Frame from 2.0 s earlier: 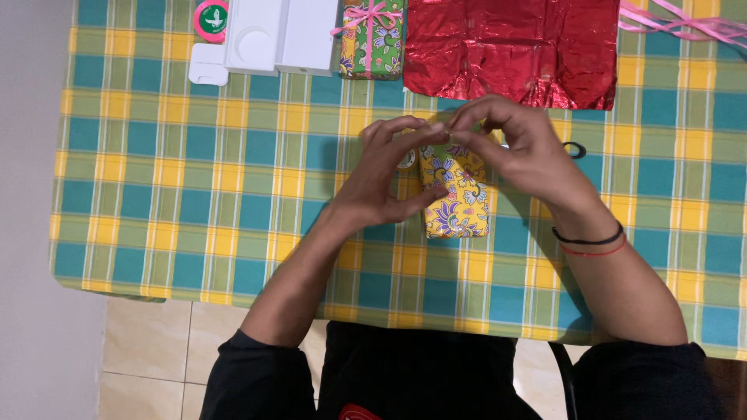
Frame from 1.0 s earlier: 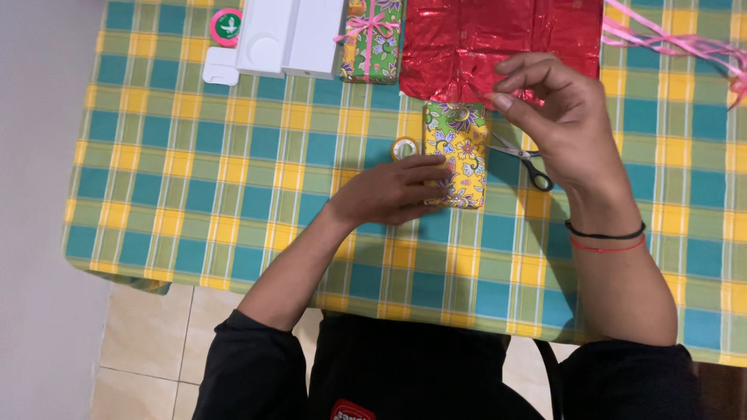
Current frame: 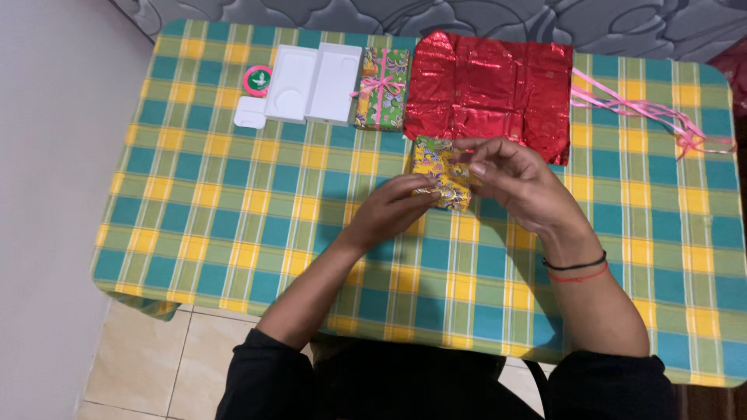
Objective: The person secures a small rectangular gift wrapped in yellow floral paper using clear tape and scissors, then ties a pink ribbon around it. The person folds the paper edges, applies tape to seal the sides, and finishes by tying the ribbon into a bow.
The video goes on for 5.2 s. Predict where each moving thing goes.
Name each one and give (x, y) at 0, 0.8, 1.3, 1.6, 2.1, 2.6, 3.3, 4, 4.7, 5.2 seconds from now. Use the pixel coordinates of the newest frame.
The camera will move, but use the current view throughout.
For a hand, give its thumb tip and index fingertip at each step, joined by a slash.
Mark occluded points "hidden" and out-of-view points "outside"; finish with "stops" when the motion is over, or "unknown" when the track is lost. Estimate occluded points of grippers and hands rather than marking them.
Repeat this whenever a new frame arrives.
yellow floral wrapped gift: (442, 175) (454, 192) (456, 197) (476, 186) (487, 195) (474, 187) (478, 142) (466, 196) (482, 190) (474, 186)
strip of clear tape: (462, 165) (485, 175) (485, 174) (505, 175) (521, 189) (529, 160) hidden hidden (507, 165) (493, 178)
left hand: (432, 207)/(438, 195) (445, 196)/(466, 166) (447, 204)/(472, 173) (460, 199)/(474, 184) (468, 215)/(486, 213) (469, 177)/(465, 136) (425, 132)/(412, 87) (456, 215)/(470, 163) (459, 200)/(488, 163) (465, 204)/(471, 166)
right hand: (478, 168)/(476, 166) (500, 184)/(497, 176) (499, 181)/(498, 174) (514, 177)/(516, 171) (535, 192)/(540, 185) (540, 175)/(547, 168) (529, 154)/(587, 97) (496, 173)/(529, 113) (516, 184)/(520, 158) (503, 184)/(501, 179)

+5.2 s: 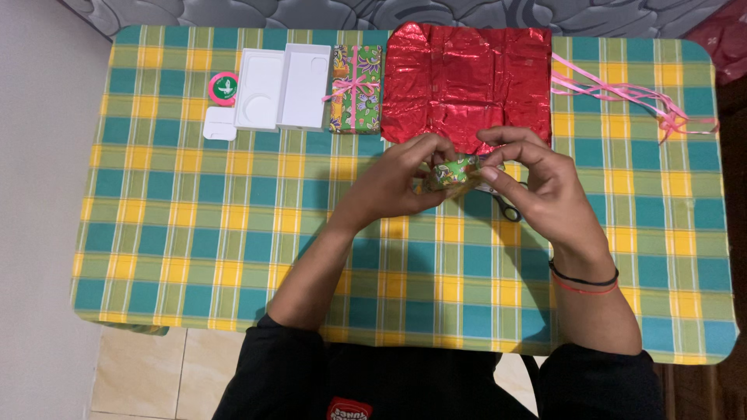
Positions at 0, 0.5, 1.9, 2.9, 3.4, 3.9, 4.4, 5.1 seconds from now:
yellow floral wrapped gift: (455, 177) (462, 177) (471, 175) (464, 175) (459, 173) (456, 175) (453, 174) (452, 167)
left hand: (448, 197)/(451, 157) (453, 190)/(457, 177) (450, 188)/(456, 175) (444, 193)/(458, 170) (451, 183)/(455, 149) (435, 183)/(430, 161) (436, 178)/(431, 152) (433, 177)/(436, 127)
right hand: (485, 174)/(482, 169) (483, 177)/(480, 177) (462, 174)/(466, 162) (464, 182)/(464, 138) (469, 183)/(463, 141) (478, 168)/(464, 141) (475, 170)/(457, 143) (463, 184)/(463, 156)

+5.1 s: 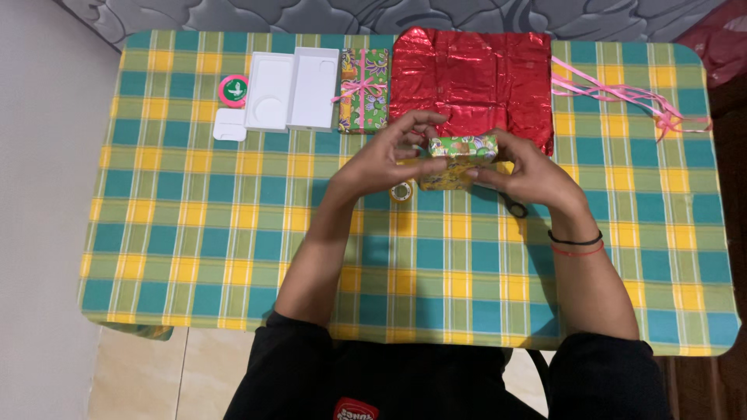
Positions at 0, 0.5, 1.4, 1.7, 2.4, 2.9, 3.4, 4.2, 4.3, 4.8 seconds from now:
yellow floral wrapped gift: (458, 161) (458, 186) (431, 206) (431, 206) (431, 206) (431, 206) (442, 203) (420, 192) stops
small roll of clear tape: (402, 191) (402, 191) (362, 159) (456, 175) (533, 216) (564, 225) (580, 215) (604, 201) stops
black-handled scissors: (510, 202) (499, 197) (480, 188) (515, 192) (624, 208) (650, 204) stops
left hand: (441, 169)/(443, 121) (404, 197)/(403, 148) (361, 174)/(366, 148) (451, 194)/(463, 162) (526, 222)/(547, 195) (547, 239)/(584, 190) (476, 217)/(437, 149) (417, 232)/(440, 159) (422, 226)/(436, 156) (422, 226)/(435, 160)
right hand: (469, 177)/(468, 150) (467, 170)/(465, 153) (470, 195)/(479, 174) (510, 207)/(520, 177) (599, 222)/(625, 201) (562, 240)/(571, 208) (598, 229)/(604, 199) (595, 138)/(604, 120) (598, 115)/(601, 102) (607, 88)/(606, 87)

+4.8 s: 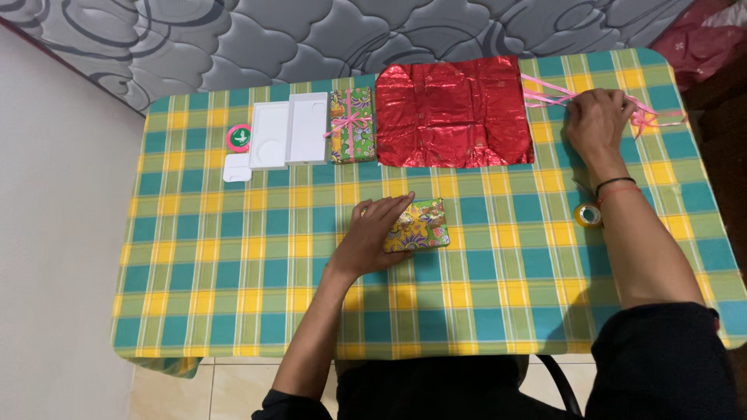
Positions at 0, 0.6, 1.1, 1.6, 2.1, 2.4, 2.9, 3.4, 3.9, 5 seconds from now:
pink ribbon: (601, 100) (593, 96) (610, 165) (627, 222) (541, 190) (466, 197) (404, 207) (406, 200) (414, 192) (404, 188)
left hand: (410, 259)/(411, 195) (417, 265)/(413, 194) (482, 250)/(502, 184) (575, 211)/(578, 205) (484, 186)/(490, 178) (404, 191)/(419, 184) (352, 201)/(367, 188) (322, 192)/(328, 178) (311, 198)/(309, 181) (317, 196)/(313, 178)
right hand: (575, 106)/(574, 105) (571, 115)/(570, 108) (625, 174)/(621, 174) (655, 229)/(644, 221) (610, 204)/(602, 185) (513, 204)/(512, 183) (445, 204)/(436, 193) (486, 194)/(471, 190) (514, 176)/(506, 175) (508, 186)/(498, 181)

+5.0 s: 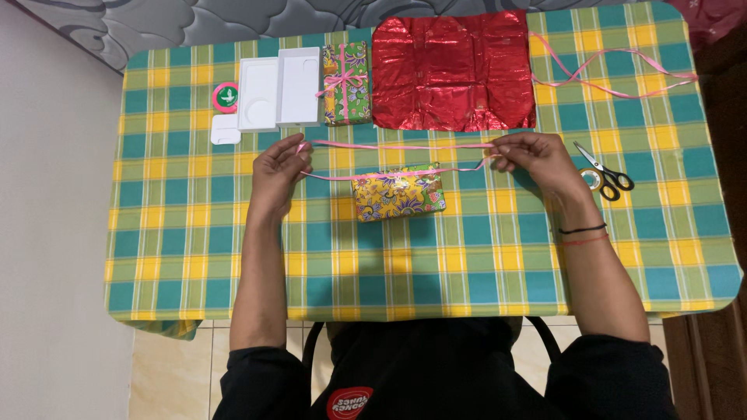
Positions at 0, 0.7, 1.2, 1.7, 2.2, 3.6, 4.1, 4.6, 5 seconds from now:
pink ribbon: (397, 148) (406, 150) (405, 158) (397, 160) (389, 161) (417, 170) (406, 171) stops
left hand: (307, 155)/(303, 137) (297, 155)/(297, 148) (296, 159)/(298, 148) (289, 160)/(288, 150) (305, 161)/(306, 147) (285, 185)/(283, 180) (295, 195)/(291, 174) (351, 177)/(356, 171) (348, 175)/(346, 176)
right hand: (503, 149)/(493, 144) (523, 145)/(521, 129) (517, 146)/(514, 135) (503, 160)/(499, 141) (470, 156)/(467, 145) (562, 147)/(560, 146) (524, 159)/(527, 146) (454, 161)/(456, 155) (460, 165)/(462, 160)

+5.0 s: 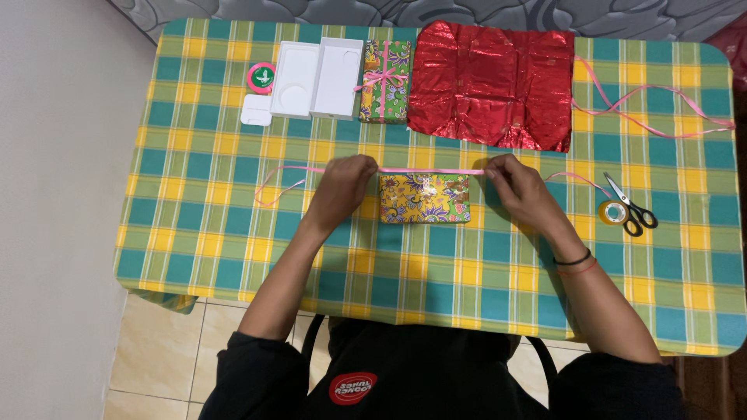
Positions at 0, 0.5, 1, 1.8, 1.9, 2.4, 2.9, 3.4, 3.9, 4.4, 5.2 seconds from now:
yellow floral wrapped gift: (425, 198) (425, 198) (424, 199) (424, 198) (424, 199) (426, 209) (426, 212) (435, 224) stops
pink ribbon: (432, 171) (428, 199) (428, 196) (427, 197) (427, 196) (427, 206) (431, 225) (570, 185) (489, 226) (492, 221) (496, 219)
left hand: (374, 168)/(372, 169) (384, 204)/(368, 179) (388, 199)/(376, 180) (394, 207)/(385, 181) (392, 208)/(381, 180) (390, 219)/(382, 186) (388, 225)/(395, 193) (378, 247)/(395, 231) (382, 237)/(388, 228) (368, 237)/(364, 231) (372, 242)/(364, 237)
right hand: (489, 173)/(491, 168) (474, 195)/(473, 182) (471, 198)/(468, 181) (465, 202)/(465, 180) (465, 202)/(464, 181) (467, 210)/(466, 171) (474, 225)/(473, 201) (485, 235)/(480, 226) (488, 231)/(488, 217) (515, 218)/(528, 216) (521, 206)/(522, 210)

